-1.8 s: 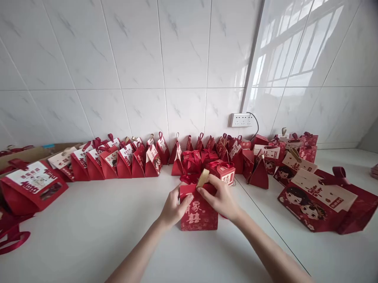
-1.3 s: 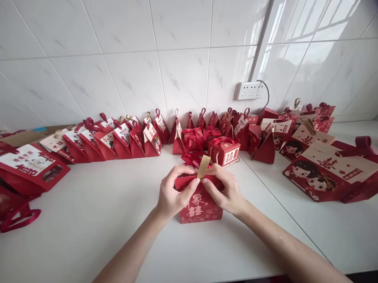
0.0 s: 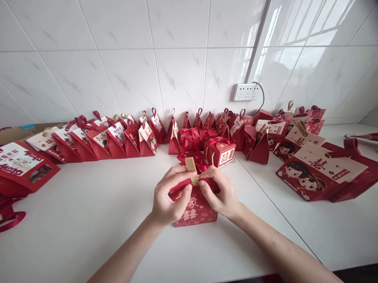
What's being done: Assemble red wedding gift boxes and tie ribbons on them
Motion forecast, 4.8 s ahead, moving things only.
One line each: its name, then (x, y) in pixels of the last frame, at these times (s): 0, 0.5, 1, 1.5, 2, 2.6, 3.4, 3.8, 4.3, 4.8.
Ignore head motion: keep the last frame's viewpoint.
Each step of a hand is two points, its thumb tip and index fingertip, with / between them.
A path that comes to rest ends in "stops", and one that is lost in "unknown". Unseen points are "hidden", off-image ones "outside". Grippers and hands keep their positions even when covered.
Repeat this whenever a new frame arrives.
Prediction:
red floral gift box with gold ribbon loop: (196, 204) (194, 201) (194, 200) (195, 202) (195, 204) (195, 204) (195, 201) (203, 174) (212, 157) (204, 154)
left hand: (190, 182)/(199, 174) (190, 181)/(199, 171) (192, 180)/(199, 170) (192, 180)/(197, 171) (192, 179)/(197, 171) (191, 181)/(197, 170) (190, 179)/(193, 168) (190, 174)/(175, 153) (196, 181)/(186, 158) (193, 176)/(177, 154)
right hand: (202, 180)/(200, 182) (202, 180)/(198, 179) (202, 178)/(198, 182) (202, 179)/(198, 183) (201, 180)/(199, 183) (202, 181)/(199, 183) (208, 184)/(206, 165) (219, 155)/(216, 157) (231, 154)/(229, 152) (227, 152)/(224, 152)

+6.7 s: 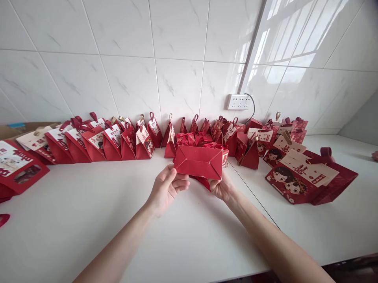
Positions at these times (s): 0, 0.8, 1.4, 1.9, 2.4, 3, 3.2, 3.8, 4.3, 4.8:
red floral gift box with gold ribbon loop: (200, 163) (196, 162) (191, 166) (196, 168) (199, 173) (208, 174) (216, 179) (207, 178) (194, 195) (190, 203)
left hand: (178, 169)/(177, 172) (184, 177)/(169, 159) (188, 176)/(180, 174) (195, 189)/(183, 169) (180, 185)/(189, 173) (199, 195)/(190, 166) (198, 200)/(198, 178) (190, 186)/(188, 172) (183, 174)/(178, 168) (186, 182)/(185, 179)
right hand: (210, 162)/(214, 168) (217, 160)/(222, 169) (212, 159)/(211, 172) (227, 152)/(220, 171) (218, 155)/(215, 161) (218, 160)/(220, 156) (227, 155)/(222, 150) (218, 157)/(219, 159) (200, 173)/(206, 176) (193, 181)/(198, 185)

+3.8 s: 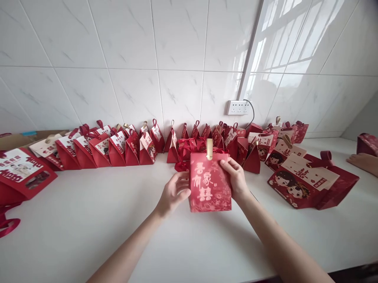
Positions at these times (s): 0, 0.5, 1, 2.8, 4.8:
red floral gift box with gold ribbon loop: (210, 182) (197, 199) (193, 207) (197, 203) hidden
left hand: (193, 190)/(190, 177) (186, 178)/(181, 172) (189, 187)/(188, 183) (174, 172)/(190, 182) (201, 195)/(201, 198)
right hand: (220, 162)/(221, 164) (203, 178)/(208, 180) (195, 185)/(200, 189) (209, 170)/(220, 181) unknown

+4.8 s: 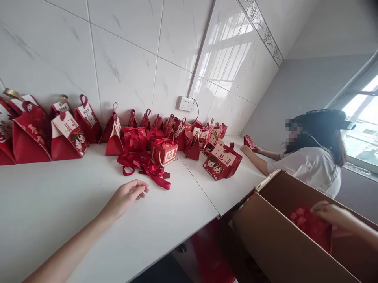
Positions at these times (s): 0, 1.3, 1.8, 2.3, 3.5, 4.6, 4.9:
red cartoon couple gift box with cream flap: (68, 138) (68, 138) (63, 136) (76, 158) (135, 195) (132, 202) (131, 201)
left hand: (148, 186)/(148, 189) (115, 175)/(114, 165) (74, 146)/(38, 139) (70, 168)/(60, 165) (133, 177)/(132, 183) (134, 176)/(122, 184) (128, 177)/(135, 179)

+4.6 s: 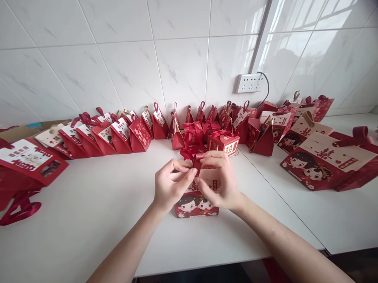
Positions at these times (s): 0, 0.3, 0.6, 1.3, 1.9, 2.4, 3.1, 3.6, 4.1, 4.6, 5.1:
red cartoon couple gift box with cream flap: (197, 196) (196, 194) (197, 194) (197, 196) (187, 205) (195, 196) stops
left hand: (196, 169)/(186, 174) (191, 169)/(197, 171) (190, 171)/(199, 164) (191, 173)/(200, 162) (188, 173)/(202, 167) (190, 173)/(198, 161) (193, 171)/(196, 161) (193, 170)/(196, 162) (193, 170)/(197, 162) (193, 167)/(197, 158) (194, 170)/(197, 156)
right hand: (200, 176)/(202, 164) (199, 174)/(197, 164) (202, 172)/(196, 167) (202, 170)/(197, 169) (202, 176)/(199, 174) (200, 171)/(195, 169) (201, 168)/(199, 170) stops

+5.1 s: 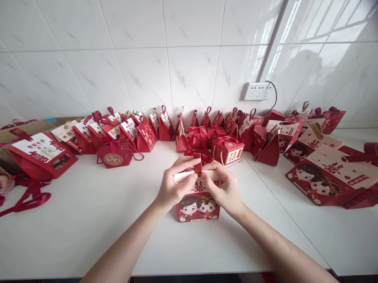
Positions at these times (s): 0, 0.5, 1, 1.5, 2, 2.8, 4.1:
red cartoon couple gift box with cream flap: (198, 198) (198, 198) (198, 197) (198, 198) (203, 177) (219, 170) (196, 164)
left hand: (197, 174)/(202, 160) (198, 176)/(203, 158) (197, 175)/(202, 158) (196, 173)/(202, 157) (196, 171)/(182, 148) (207, 186)/(194, 157) (174, 155)/(181, 160)
right hand: (202, 172)/(201, 174) (201, 172)/(202, 177) (204, 172)/(203, 175) (206, 174)/(203, 174) (214, 160)/(218, 158) (231, 151)/(233, 144) (213, 154)/(210, 166)

